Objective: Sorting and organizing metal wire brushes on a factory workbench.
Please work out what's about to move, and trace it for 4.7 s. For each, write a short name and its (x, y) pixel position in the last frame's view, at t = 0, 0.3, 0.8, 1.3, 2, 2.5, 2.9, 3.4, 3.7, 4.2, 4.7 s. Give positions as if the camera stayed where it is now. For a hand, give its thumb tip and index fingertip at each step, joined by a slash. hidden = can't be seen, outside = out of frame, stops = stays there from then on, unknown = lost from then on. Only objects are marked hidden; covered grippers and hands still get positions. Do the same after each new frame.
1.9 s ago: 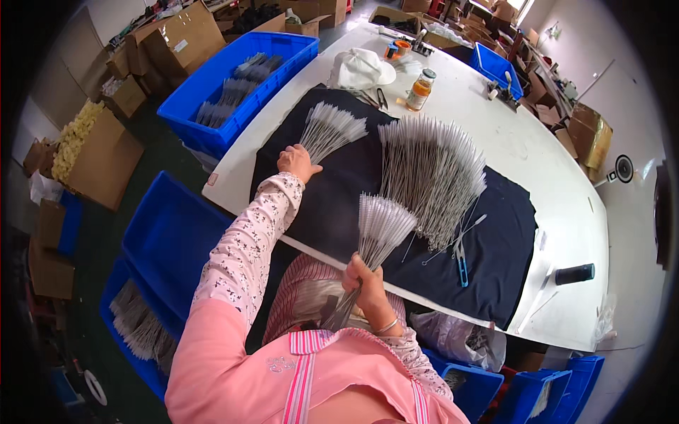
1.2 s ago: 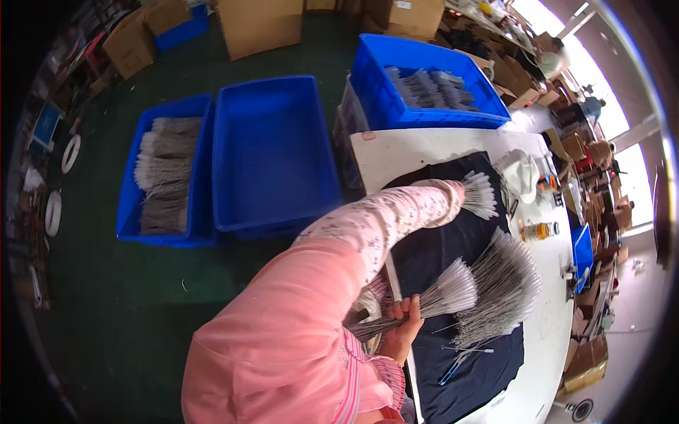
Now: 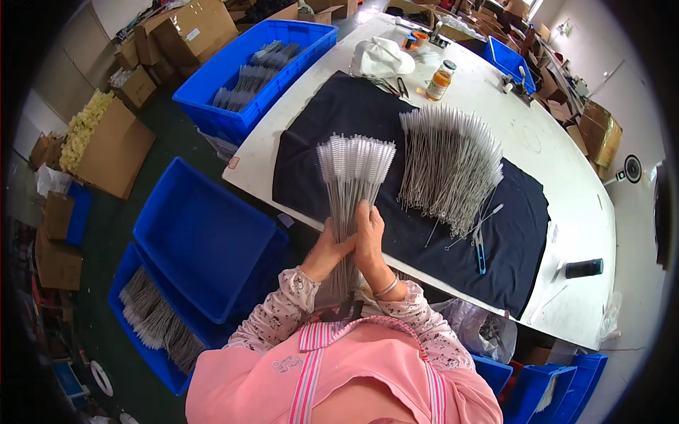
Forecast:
bundle of wire brushes: (350, 201) (359, 183) (336, 151) (343, 137) (210, 193) (198, 232) (187, 216) (193, 210) stops
left hand: (360, 234)/(349, 214) (375, 218)/(376, 200) (347, 118)/(363, 111) (337, 118)/(355, 106) (247, 166)/(259, 162) (211, 252)/(193, 242) (188, 235)/(180, 217) (211, 211)/(188, 209) (209, 221)/(185, 217) (230, 215)/(216, 212) (379, 160)/(377, 156)
right hand: (360, 203)/(352, 201) (352, 202)/(365, 181) (334, 121)/(344, 89) (343, 88)/(353, 85) (263, 278)/(259, 232) (231, 189)/(229, 172) (235, 189)/(234, 171) (236, 191)/(237, 172) (230, 188)/(230, 171) (231, 190)/(233, 178) (425, 190)/(431, 176)

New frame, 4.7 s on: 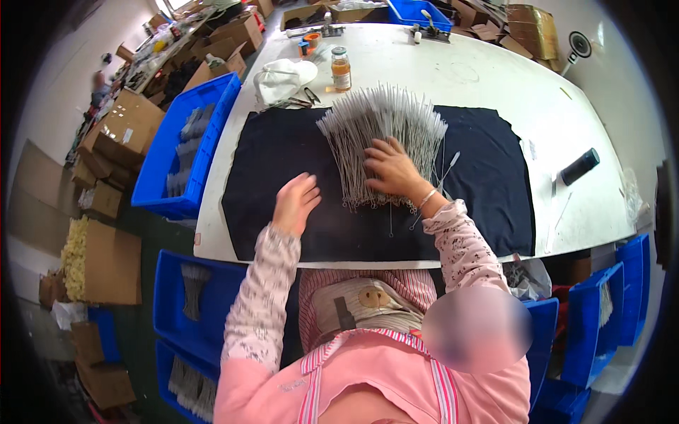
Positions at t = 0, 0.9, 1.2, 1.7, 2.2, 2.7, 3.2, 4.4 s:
bundle of wire brushes: hidden (352, 149) (343, 144) (329, 142) (252, 161) (308, 244) (294, 191) (243, 213)
left hand: (308, 178)/(310, 174) (361, 156)/(362, 156) (353, 153)/(353, 153) (344, 141)/(338, 146) (271, 167)/(262, 162) (308, 238)/(314, 256) (311, 196)/(304, 163) (163, 209)/(170, 213)
right hand: (370, 180)/(370, 164) (386, 173)/(382, 159) (378, 172)/(374, 159) (369, 179)/(365, 161) (373, 182)/(367, 163) (310, 235)/(302, 228) (292, 218)/(284, 200) (335, 191)/(335, 179)

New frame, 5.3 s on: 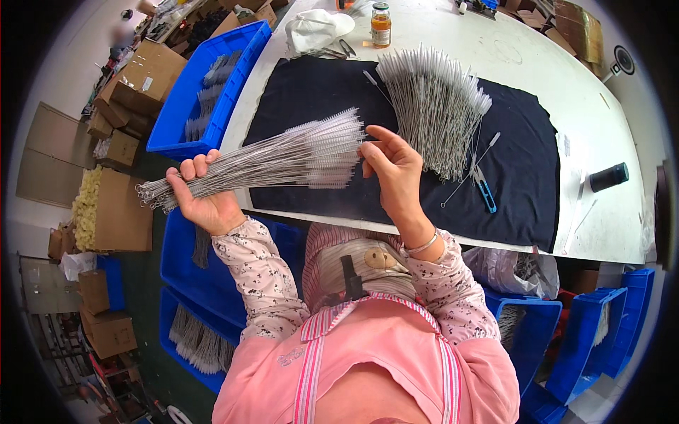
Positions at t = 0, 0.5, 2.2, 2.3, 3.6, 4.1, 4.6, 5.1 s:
bundle of wire brushes: (260, 164) (257, 161) (287, 125) (294, 120) (334, 207) (346, 226) (327, 232) (327, 229)
left hand: (167, 175)/(177, 177) (176, 173)/(197, 177) (300, 91)/(285, 69) (302, 88)/(288, 66) (353, 281)/(359, 277) (363, 265)/(355, 240) (341, 268)/(345, 238) (321, 260)/(345, 245)
right hand: (365, 143)/(362, 138) (377, 133)/(370, 128) (241, 88)/(235, 78) (245, 85)/(236, 73) (324, 241)/(320, 225) (336, 262)/(326, 232) (353, 223)/(350, 216) (336, 237)/(337, 231)

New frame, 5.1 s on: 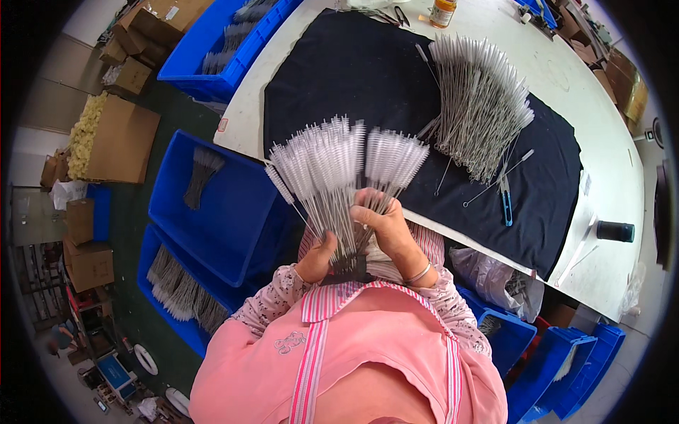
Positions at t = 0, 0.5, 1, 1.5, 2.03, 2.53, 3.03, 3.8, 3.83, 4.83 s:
bundle of wire brushes: (342, 199) (342, 199) (343, 199) (341, 199) (343, 199) (348, 195) (350, 197) (361, 194) (362, 192) (324, 61)
left hand: (329, 231)/(354, 219) (335, 229)/(354, 219) (320, 225)/(348, 213) (319, 224)/(345, 212) (321, 227)/(347, 215) (326, 232)/(344, 215) (331, 223)/(340, 218) (370, 248)/(375, 228) (371, 247)/(376, 228) (332, 86)/(298, 60)
right hand: (352, 211)/(353, 204) (350, 208)/(351, 190) (366, 201)/(363, 192) (366, 202)/(363, 190) (379, 196)/(364, 192) (383, 193)/(360, 184) (383, 192)/(366, 186) (362, 207)/(349, 188) (362, 205)/(349, 186) (463, 146)/(470, 143)

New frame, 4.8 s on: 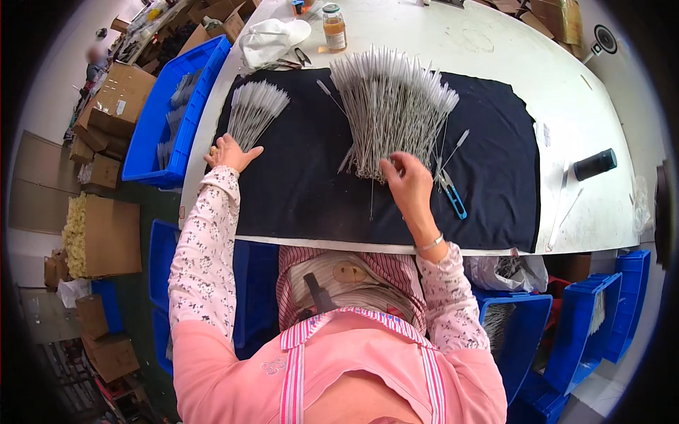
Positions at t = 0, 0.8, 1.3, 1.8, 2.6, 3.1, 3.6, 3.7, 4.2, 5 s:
bundle of wire brushes: hidden (357, 109) (342, 110) (327, 114) (239, 174) (297, 182) (277, 169) (275, 176) (269, 169) (298, 211)
left hand: (259, 149)/(225, 136) (370, 95)/(351, 120) (355, 111)/(355, 113) (347, 118)/(343, 115) (273, 169)/(259, 166) (328, 226)/(334, 200) (305, 172)/(296, 143) (302, 172)/(290, 137) (291, 145)/(288, 127) (335, 276)/(332, 266)
right hand: (384, 162)/(391, 156) (389, 108)/(393, 116) (370, 115)/(370, 107) (371, 95)/(352, 95) (312, 216)/(313, 190) (348, 239)/(342, 245) (205, 127)/(230, 105) (183, 199)/(161, 136) (216, 133)/(221, 126) (328, 163)/(302, 196)

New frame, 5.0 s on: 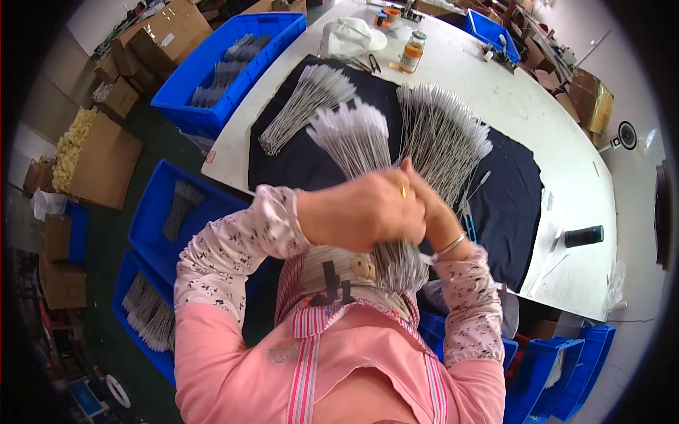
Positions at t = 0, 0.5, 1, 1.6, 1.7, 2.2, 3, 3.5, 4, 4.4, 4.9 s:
bundle of wire brushes: (373, 185) (343, 208) (327, 225) (323, 225) (321, 225) (321, 224) (325, 225) (327, 223) (331, 223) (338, 221) (332, 223)
left hand: (396, 249)/(401, 237) (331, 298)/(341, 292) (351, 264)/(350, 244) (327, 252)/(338, 235) (321, 250)/(332, 234) (307, 246)/(326, 234) (316, 250)/(330, 240) (313, 242)/(332, 232) (316, 239)/(331, 229) (331, 251)/(337, 230) (340, 257)/(342, 230)
right hand: (409, 156)/(368, 177) (328, 225)/(328, 213) (329, 245)/(318, 229) (349, 220)/(346, 222) (351, 217)/(348, 222) (347, 223)/(342, 218) (353, 223)/(341, 214) (357, 219)/(341, 215) (362, 216)/(348, 216) stops

